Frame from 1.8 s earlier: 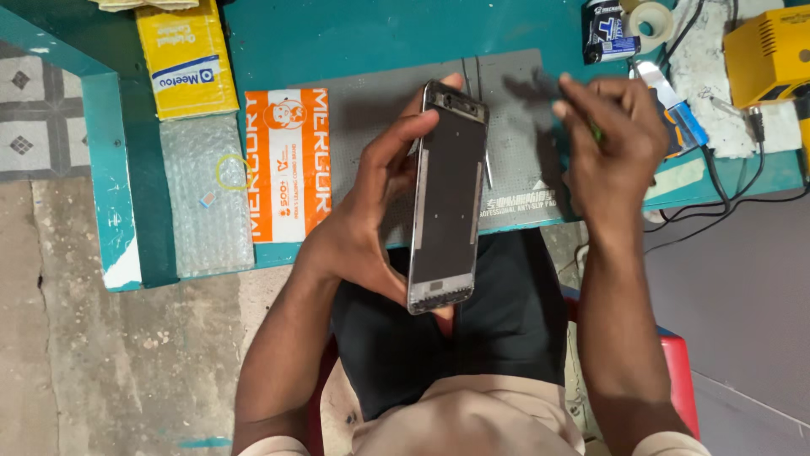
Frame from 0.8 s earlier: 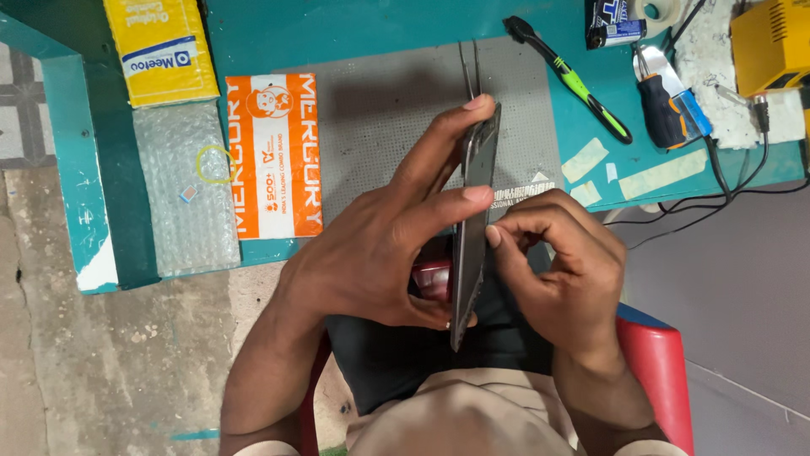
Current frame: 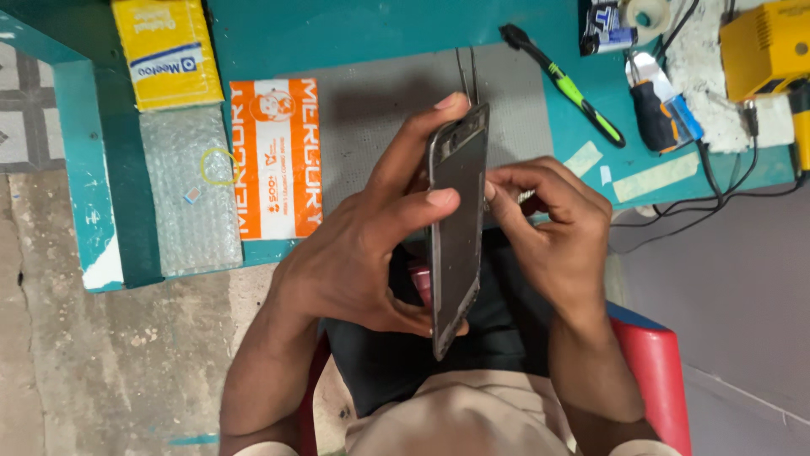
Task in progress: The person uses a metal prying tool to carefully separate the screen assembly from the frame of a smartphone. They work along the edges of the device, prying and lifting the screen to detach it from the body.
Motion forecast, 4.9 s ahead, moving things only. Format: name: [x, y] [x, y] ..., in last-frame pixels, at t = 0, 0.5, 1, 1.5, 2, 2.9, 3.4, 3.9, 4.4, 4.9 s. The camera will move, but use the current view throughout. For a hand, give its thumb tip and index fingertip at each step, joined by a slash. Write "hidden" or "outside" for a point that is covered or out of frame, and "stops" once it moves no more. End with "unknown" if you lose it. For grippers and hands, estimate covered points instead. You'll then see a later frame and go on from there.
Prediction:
smartphone with exposed frame: [458, 231] [436, 229] [398, 200] [399, 203] [406, 212] [403, 184] [397, 186] [397, 172] stops
metal tweezers: [471, 86] [471, 86] [474, 129] [490, 152] [497, 176] [534, 263] [527, 235] [506, 248] [498, 248] [493, 244]
left hand: [468, 337]/[461, 203] [451, 347]/[415, 186] [445, 326]/[350, 138] [451, 330]/[354, 145] [452, 339]/[368, 155] [429, 268]/[389, 124] [422, 269]/[386, 127] [433, 257]/[375, 119] [432, 259]/[372, 123] [429, 255]/[378, 118]
right hand: [489, 188]/[497, 177] [497, 177]/[502, 158] [474, 168]/[493, 143] [503, 178]/[517, 176] [495, 183]/[514, 181] [561, 299]/[525, 244] [508, 253]/[501, 229] [483, 277]/[481, 259] [466, 285]/[471, 264] [461, 279]/[462, 257]

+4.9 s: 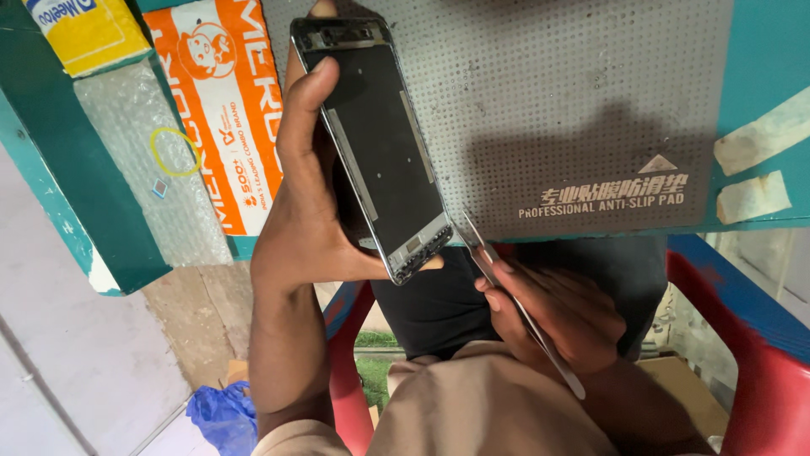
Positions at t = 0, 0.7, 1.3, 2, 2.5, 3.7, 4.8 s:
left hand: [443, 258]/[324, 64] [446, 261]/[331, 67] [448, 264]/[334, 69] stops

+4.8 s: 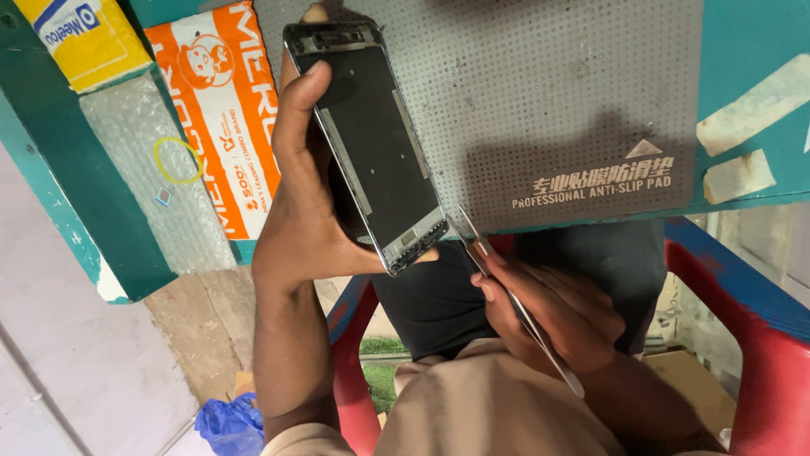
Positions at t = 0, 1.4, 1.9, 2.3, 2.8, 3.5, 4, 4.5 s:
smartphone with exposed frame: [367, 146] [388, 186] [385, 175] [387, 192] [388, 194] [375, 158] [377, 128] [378, 123]
metal tweezers: [514, 301] [510, 326] [504, 274] [522, 257] [524, 267] [520, 296] [519, 282] [513, 270]
left hand: [439, 256]/[318, 72] [435, 276]/[332, 94] [431, 266]/[335, 76] [430, 279]/[336, 87] [434, 277]/[339, 90] [428, 252]/[319, 62] [436, 239]/[318, 43] [441, 235]/[318, 43]
right hand: [490, 275]/[492, 250] [477, 290]/[490, 267] [488, 260]/[494, 237] [507, 246]/[514, 218] [505, 252]/[515, 225] [499, 279]/[507, 244] [501, 266]/[506, 235] [493, 253]/[498, 222]

